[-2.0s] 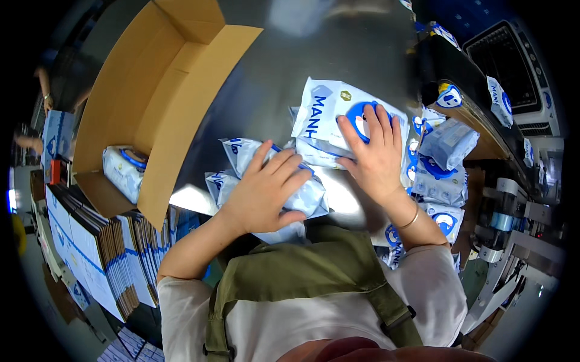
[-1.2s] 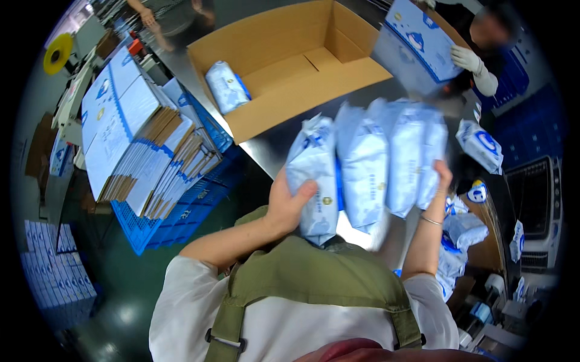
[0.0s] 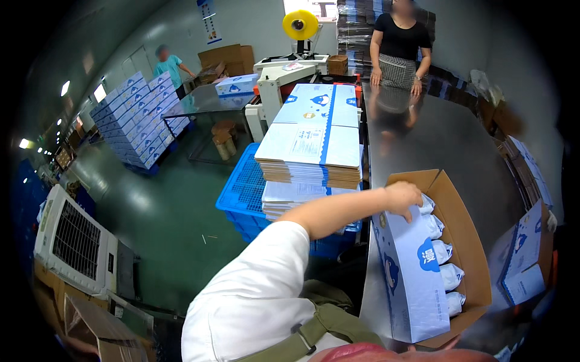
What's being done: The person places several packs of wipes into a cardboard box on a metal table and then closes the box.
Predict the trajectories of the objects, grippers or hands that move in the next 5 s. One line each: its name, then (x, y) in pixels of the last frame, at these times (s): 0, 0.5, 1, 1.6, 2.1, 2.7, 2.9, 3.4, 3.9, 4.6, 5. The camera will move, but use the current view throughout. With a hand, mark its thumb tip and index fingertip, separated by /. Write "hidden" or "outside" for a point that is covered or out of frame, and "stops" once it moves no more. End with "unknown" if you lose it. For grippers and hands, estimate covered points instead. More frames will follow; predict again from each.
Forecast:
blue printed cardboard box: (428, 258) (432, 179) (399, 88) (399, 88) (399, 88) (399, 88) (399, 88) (399, 88) (399, 88) (399, 88) hidden
blue printed cardboard box: (313, 125) (322, 125) (323, 131) (472, 230) (452, 269) (448, 261) (447, 270) (453, 247) (451, 256) (431, 214) (434, 209)
left hand: (408, 222)/(419, 207) (305, 140)/(286, 128) (296, 140)/(285, 134) (391, 299)/(399, 297) (408, 216)/(440, 192) (435, 205)/(425, 168) (411, 254)/(405, 232) (443, 282)/(448, 273) (417, 189)/(416, 189) (408, 162)/(400, 153) (407, 161)/(402, 155)
right hand: (406, 335)/(442, 321) (441, 228)/(465, 225) (391, 292)/(406, 279) (498, 276)/(496, 270) (441, 320)/(443, 323) (459, 309)/(484, 275) (460, 331)/(485, 308) (436, 300)/(445, 287) (439, 303)/(445, 290) (470, 324)/(486, 317) (480, 347)/(499, 332)

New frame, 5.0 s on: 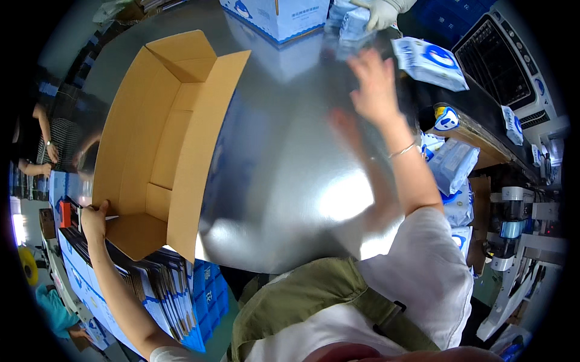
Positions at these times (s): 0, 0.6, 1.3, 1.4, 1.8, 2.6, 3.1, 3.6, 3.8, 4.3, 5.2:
blue printed cardboard box: (163, 145) (177, 129) (187, 127) (185, 130) (162, 148) stops
pack of wipes: (430, 63) (335, 119) (180, 202) (170, 204) (136, 210) stops
pack of wipes: hidden hidden hidden hidden (381, 78) (381, 78) (288, 210) (273, 254) (271, 267) (282, 272) (282, 272)
pack of wipes: hidden hidden hidden hidden (500, 209) (405, 57) (185, 277) outside outside (295, 228) (288, 230)
pack of wipes: hidden hidden hidden hidden hidden hidden hidden hidden hidden (491, 105) (382, 53)
left hand: (105, 203)/(101, 206) (114, 198)/(114, 193) (117, 190)/(117, 184) (115, 194)/(115, 188) (152, 186)/(129, 168) (278, 200)/(258, 173) (301, 231)/(262, 199) (249, 220)/(242, 223) (245, 228)/(225, 220) (305, 238)/(277, 207) (305, 237)/(277, 208)
right hand: (361, 90)/(351, 61) (350, 110)/(356, 86) (174, 196)/(170, 184) (178, 208)/(162, 194) (274, 213)/(266, 190) (426, 75)/(420, 38) (349, 188)/(331, 131) (284, 206)/(284, 195) (293, 220)/(287, 205) (487, 108)/(492, 82) (396, 69)/(383, 37)

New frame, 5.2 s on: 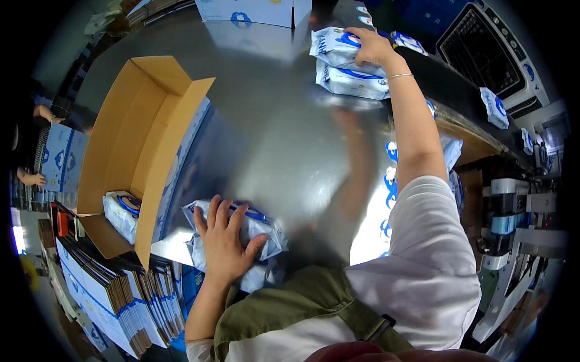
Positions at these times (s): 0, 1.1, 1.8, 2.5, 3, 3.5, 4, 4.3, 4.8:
blue printed cardboard box: (140, 158) (140, 158) (140, 158) (129, 188) (137, 269) hidden hidden hidden hidden
blue printed cardboard box: (91, 294) (91, 294) (91, 294) (91, 294) (91, 294) (101, 293) (64, 280) (116, 192) (182, 190)
pack of wipes: (249, 271) (222, 261) (102, 263) (113, 220) (117, 242) hidden hidden hidden hidden
pack of wipes: (237, 228) (192, 345) (92, 336) (82, 285) outside hidden hidden hidden hidden
pack of wipes: (352, 81) (235, 240) (135, 162) (111, 197) (139, 296) hidden hidden hidden hidden
pack of wipes: (346, 49) (264, 162) outside (160, 122) (229, 207) hidden hidden hidden hidden
left hand: (267, 237)/(242, 209) (228, 247)/(221, 234) (131, 283)/(108, 241) (172, 232)/(154, 209) (133, 235)/(114, 216) (113, 320)/(121, 332) (77, 324)/(83, 330) (218, 315)/(204, 316) (88, 247)/(78, 211)
right hand: (362, 64)/(346, 33) (277, 158)/(264, 137) (370, 56)/(344, 17) (212, 144)/(201, 124) (250, 251)/(239, 216) (145, 185)/(135, 167) (196, 194)/(187, 172) (154, 127)/(143, 133) (246, 195)/(258, 180)

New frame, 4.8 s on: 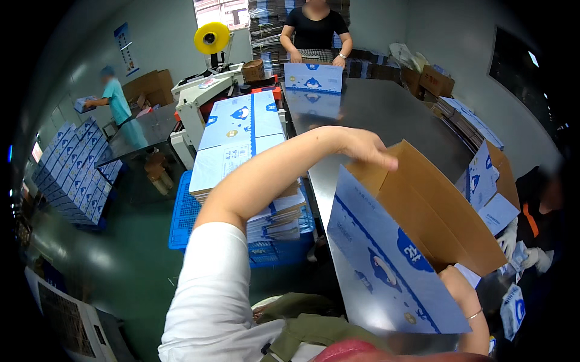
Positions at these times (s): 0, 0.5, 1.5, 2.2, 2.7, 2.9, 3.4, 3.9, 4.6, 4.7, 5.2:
blue printed cardboard box: (408, 240) (414, 229) (410, 235) (392, 202) (386, 200) (396, 202) (407, 219) (406, 217) (397, 204) stops
pack of wipes: hidden hidden hidden (515, 319) (498, 296) (484, 295) (493, 234) (367, 206) stops
pack of wipes: hidden hidden hidden hidden hidden hidden hidden (507, 347) (507, 347) (507, 347) (508, 283)
left hand: (388, 176)/(377, 149) (391, 201)/(377, 178) (388, 265)/(390, 256) (348, 161)/(346, 156) (345, 160)/(340, 155) (359, 164)/(354, 156) (381, 173)/(369, 171) (372, 149)/(367, 145) (382, 311)/(379, 307) (428, 336)/(416, 327) (385, 330)/(394, 323)
right hand: (427, 284)/(435, 286) (482, 222)/(484, 211) (415, 276)/(418, 250) (391, 257)/(412, 233) (491, 299)/(502, 278) (479, 309)/(494, 294) (476, 260)/(492, 243) (363, 288)/(377, 266) (381, 315)/(401, 302) (419, 313)/(436, 303) (494, 297)/(513, 278)

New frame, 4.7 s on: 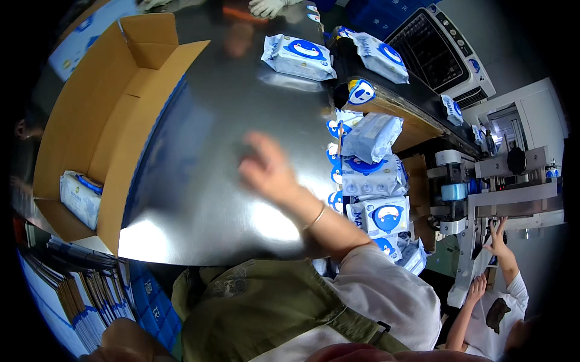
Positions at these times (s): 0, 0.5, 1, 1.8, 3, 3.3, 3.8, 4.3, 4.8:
blue printed cardboard box: (111, 131) (111, 131) (111, 131) (111, 131) (111, 131) (111, 131) (111, 131) (111, 131) (125, 114)
pack of wipes: (82, 197) (82, 197) (82, 197) (82, 197) (82, 197) (82, 197) (82, 197) (82, 197) (82, 185)
pack of wipes: (298, 57) (298, 57) (234, 168) (216, 208) (213, 227) (213, 227) (193, 230) (122, 164) (96, 150)
pack of wipes: (381, 57) (315, 32) (231, 96) (203, 161) (217, 149) (213, 202) (184, 238) (74, 199) (56, 175)
pack of wipes: hidden (434, 94) (434, 94) (434, 94) (290, 108) (262, 177) (230, 160) (231, 22) (103, 104)
pack of wipes: hidden hidden hidden (439, 93) (286, 71) (277, 145) (242, 145) outside (83, 102)
left hand: outside (191, 348)/(179, 346) (221, 255)/(202, 223) (221, 231)/(198, 157) (239, 208)/(220, 161) (234, 246)/(221, 196) (190, 237)/(189, 227) (138, 248)/(83, 185) (150, 192)/(120, 167)
right hand: (244, 169)/(247, 139) (317, 55)/(322, 24) (282, 168)/(265, 119) (214, 161)/(206, 129) (311, 95)/(305, 61) (282, 192)/(269, 148) (251, 128)/(250, 118) (365, 47)/(338, 24) (168, 77)/(180, 62)

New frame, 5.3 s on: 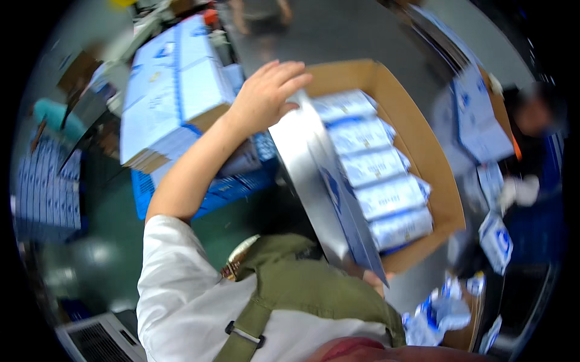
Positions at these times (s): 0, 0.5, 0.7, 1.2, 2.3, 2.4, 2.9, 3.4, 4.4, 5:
blue printed cardboard box: (376, 172) outside outside outside outside outside outside outside outside hidden
blue printed cardboard box: (172, 91) (173, 81) (170, 82) (341, 56) (406, 149) (403, 147) (404, 168) (380, 160) (395, 124) (394, 125)
left hand: (292, 104)/(309, 77) (145, 117)/(130, 125) (144, 111)/(129, 115) (323, 223)/(329, 219) (336, 77)/(300, 50) (312, 118)/(301, 112) (378, 190)/(379, 173) (323, 91)/(306, 88) (323, 78)/(322, 77) (326, 76)/(320, 78)
right hand: (380, 252)/(414, 236) (321, 135)/(326, 117) (321, 161)/(326, 140) (421, 128)/(412, 121) (421, 209)/(446, 169) (435, 229)/(457, 190) (343, 243)/(340, 228) (385, 215)/(387, 196) (409, 213)/(416, 201) (409, 213)/(415, 201)

